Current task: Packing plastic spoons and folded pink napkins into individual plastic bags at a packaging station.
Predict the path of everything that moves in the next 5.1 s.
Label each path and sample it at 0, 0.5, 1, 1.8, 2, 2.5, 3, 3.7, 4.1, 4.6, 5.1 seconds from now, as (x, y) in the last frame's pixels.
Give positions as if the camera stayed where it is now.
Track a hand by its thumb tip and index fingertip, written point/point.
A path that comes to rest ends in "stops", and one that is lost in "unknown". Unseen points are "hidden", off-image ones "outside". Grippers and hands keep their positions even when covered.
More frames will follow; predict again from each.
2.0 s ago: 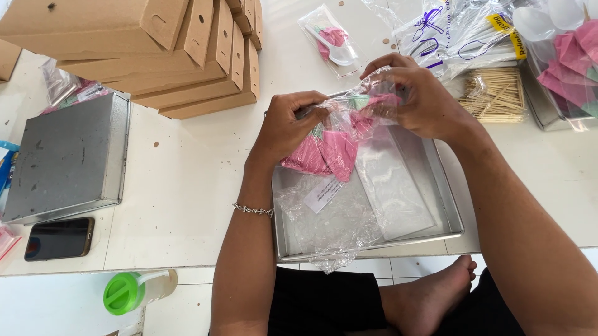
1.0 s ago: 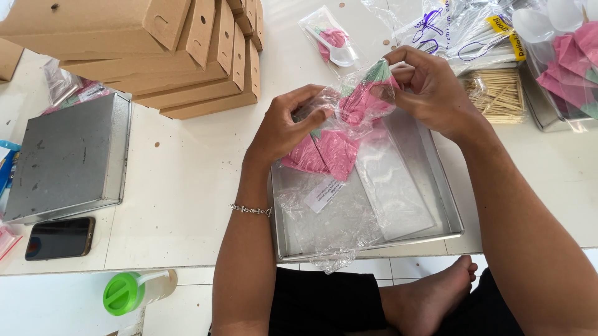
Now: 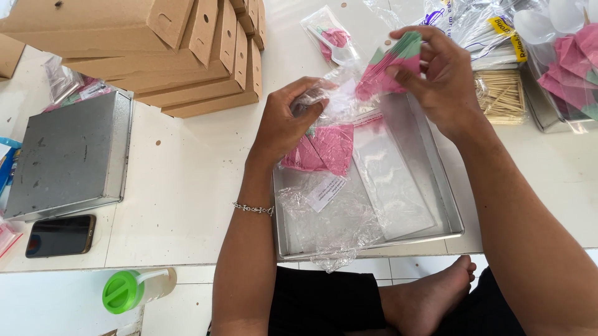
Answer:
plastic pack of pink napkins: (320, 140) (316, 132) (199, 185) (190, 149) (187, 155) (83, 108) stops
bunch of folded pink napkins: (392, 69) (390, 70) (371, 88) (370, 99) (373, 99) (372, 101) (363, 109) (353, 116) (353, 114) (325, 135) (313, 174)
left hand: (328, 101)/(333, 87) (301, 82)/(304, 65) (165, 164)/(158, 144) (191, 178)/(197, 157) (179, 180)/(190, 167) (94, 140)/(27, 96) (358, 106)/(350, 71) (338, 97)/(338, 85) (350, 116)/(345, 88) (251, 73)/(294, 68) (291, 79)/(305, 77)
right hand: (384, 71)/(390, 39) (393, 65)/(405, 26) (386, 85)/(389, 46) (388, 101)/(383, 63) (388, 100)/(384, 62) (384, 96)/(376, 67) (365, 105)/(361, 76) (346, 123)/(338, 91) (341, 129)/(339, 92) (331, 142)/(321, 128) (349, 124)/(335, 110)

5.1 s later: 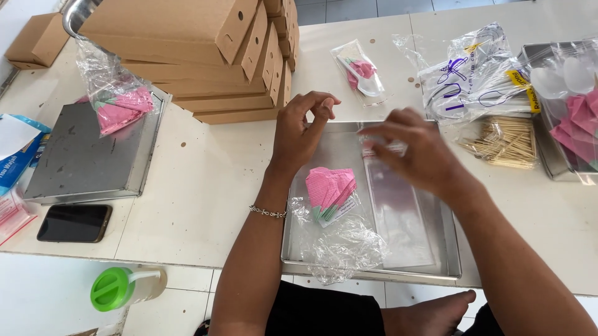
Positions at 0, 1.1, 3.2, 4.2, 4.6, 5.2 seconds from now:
left hand: (329, 103)/(339, 102) (331, 107)/(335, 115) (372, 298)/(359, 303) (371, 160)/(374, 151) (363, 157)/(375, 134) (367, 155)/(373, 151)
right hand: (373, 148)/(361, 135) (384, 154)/(381, 148) (396, 132)/(395, 129) (394, 166)/(387, 158) (396, 166)/(377, 142) (400, 159)/(382, 141)

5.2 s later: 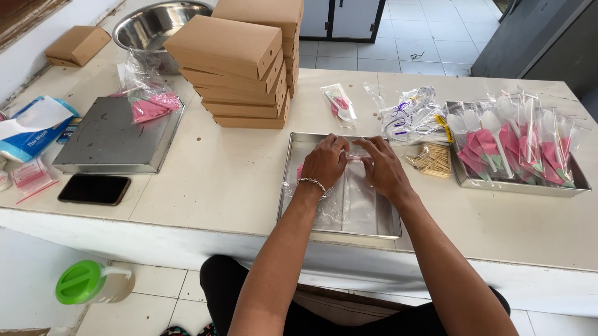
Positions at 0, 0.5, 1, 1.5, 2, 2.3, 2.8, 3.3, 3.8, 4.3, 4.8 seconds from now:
stack of clear plastic bags: (359, 196) (361, 196) (365, 187) (364, 184) (362, 186) (363, 186) (366, 183) (373, 176) (404, 155) (411, 149) (408, 152)
left hand: (343, 155)/(347, 152) (350, 157)/(350, 152) (355, 153)/(356, 146) (356, 155)/(356, 155) (356, 155)/(359, 155) (356, 155)/(358, 154) (359, 158)/(359, 157) (363, 161)/(363, 155) (371, 173)/(363, 171) (367, 171)/(364, 164) (361, 165)/(364, 160)
right hand: (365, 159)/(353, 145) (364, 155)/(360, 154) (376, 138)/(375, 136) (391, 129)/(386, 137) (387, 143)/(378, 132) (383, 144)/(377, 138) (394, 141)/(387, 135) (401, 137)/(398, 135) (434, 121)/(427, 115) (456, 121)/(446, 117) (450, 133)/(449, 128)

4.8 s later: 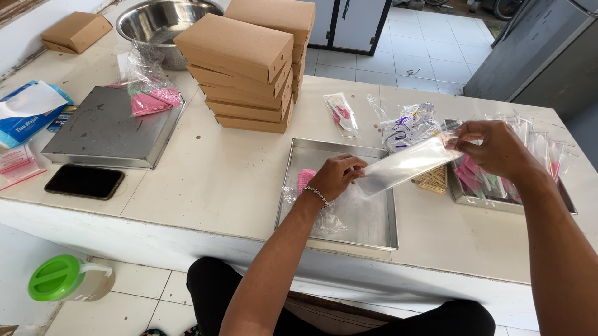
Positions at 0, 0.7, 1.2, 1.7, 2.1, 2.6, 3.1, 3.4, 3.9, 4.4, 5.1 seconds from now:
bunch of folded pink napkins: (306, 180) (306, 180) (306, 180) (306, 180) (306, 180) (306, 180) (306, 180) (306, 180) (306, 180) (328, 180) (331, 182)
stack of clear plastic bags: (409, 163) (425, 160) (434, 150) (488, 122) (493, 116) (439, 141) (366, 191) (361, 196) (366, 191) stops
long clear plastic wrapper: (378, 181) (400, 169) (403, 158) (398, 135) (335, 129) (233, 175) (239, 177) stops
left hand: (363, 173)/(366, 168) (367, 176)/(364, 171) (358, 164)/(361, 161) (343, 139)/(344, 138) (280, 123)/(280, 124) (195, 200)/(197, 193) (243, 210)/(238, 200) (262, 220)/(261, 209) (278, 196)/(274, 186) (322, 184)/(316, 176) (338, 195)/(329, 189)
right hand: (452, 148)/(452, 144) (474, 146)/(471, 135) (490, 135)/(495, 123) (562, 103)/(554, 114) (561, 102)/(551, 104) (475, 120)/(464, 111) (381, 149)/(370, 146) (364, 156)/(359, 155) (361, 184)/(358, 174) (364, 208)/(358, 197) (361, 211)/(360, 193)

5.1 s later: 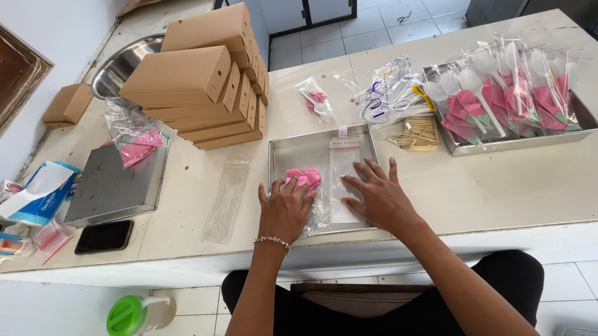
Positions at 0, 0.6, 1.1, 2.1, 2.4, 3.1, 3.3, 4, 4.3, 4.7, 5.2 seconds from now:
bunch of folded pink napkins: (305, 181) (304, 181) (300, 169) (295, 163) stops
single clear plastic bag: hidden hidden hidden (318, 165) (316, 163) (303, 146) (299, 136) (282, 146) (284, 142) (292, 152) (307, 161)
single folded pink napkin: hidden hidden hidden hidden hidden hidden hidden hidden (294, 158) (340, 110) (347, 113)
left hand: (314, 191)/(309, 187) (307, 203)/(303, 184) (303, 189)/(300, 173) (303, 177)/(306, 178) (315, 159)/(319, 156) (299, 122)/(301, 117) (300, 115)/(304, 112) (285, 116)/(291, 116) (283, 114)/(289, 115) (290, 118)/(291, 122) (316, 137)/(314, 140)
right hand: (345, 199)/(342, 181) (346, 200)/(341, 181) (347, 200)/(339, 180) (341, 181)/(331, 175) (328, 202)/(317, 193) (333, 165)/(342, 128) (336, 162)/(330, 155) (292, 174)/(283, 166) (294, 159)/(292, 160) (336, 101)/(331, 96) (339, 114)/(334, 96)

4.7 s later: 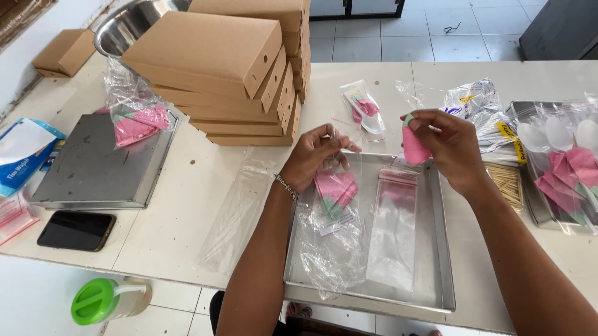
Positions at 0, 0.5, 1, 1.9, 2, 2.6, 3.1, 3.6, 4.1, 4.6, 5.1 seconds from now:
single clear plastic bag: (338, 182) (357, 199) (360, 201) (356, 205) (356, 205) (357, 198) (357, 201) (366, 194) (407, 138) (396, 128) (369, 146)
single folded pink napkin: (415, 142) (429, 150) (415, 150) (407, 150) (404, 151) (396, 154) (384, 163) (386, 170) (428, 134) (413, 137) (390, 158)
left hand: (346, 139)/(344, 142) (375, 172)/(369, 173) (382, 180)/(373, 181) (384, 185)/(365, 183) (384, 183)/(372, 184) (376, 178)/(372, 176) (374, 176)/(367, 178) (379, 183)/(375, 182) (314, 114)/(371, 135) (365, 170)/(371, 138) (357, 135)/(368, 140)
right hand: (413, 128)/(406, 120) (417, 149)/(415, 122) (396, 160)/(408, 126) (390, 165)/(406, 123) (388, 169)/(402, 124) (389, 168)/(393, 135) (387, 170)/(385, 142) (391, 169)/(382, 154) (431, 136)/(431, 128) (421, 141)/(428, 125) (395, 162)/(404, 133)

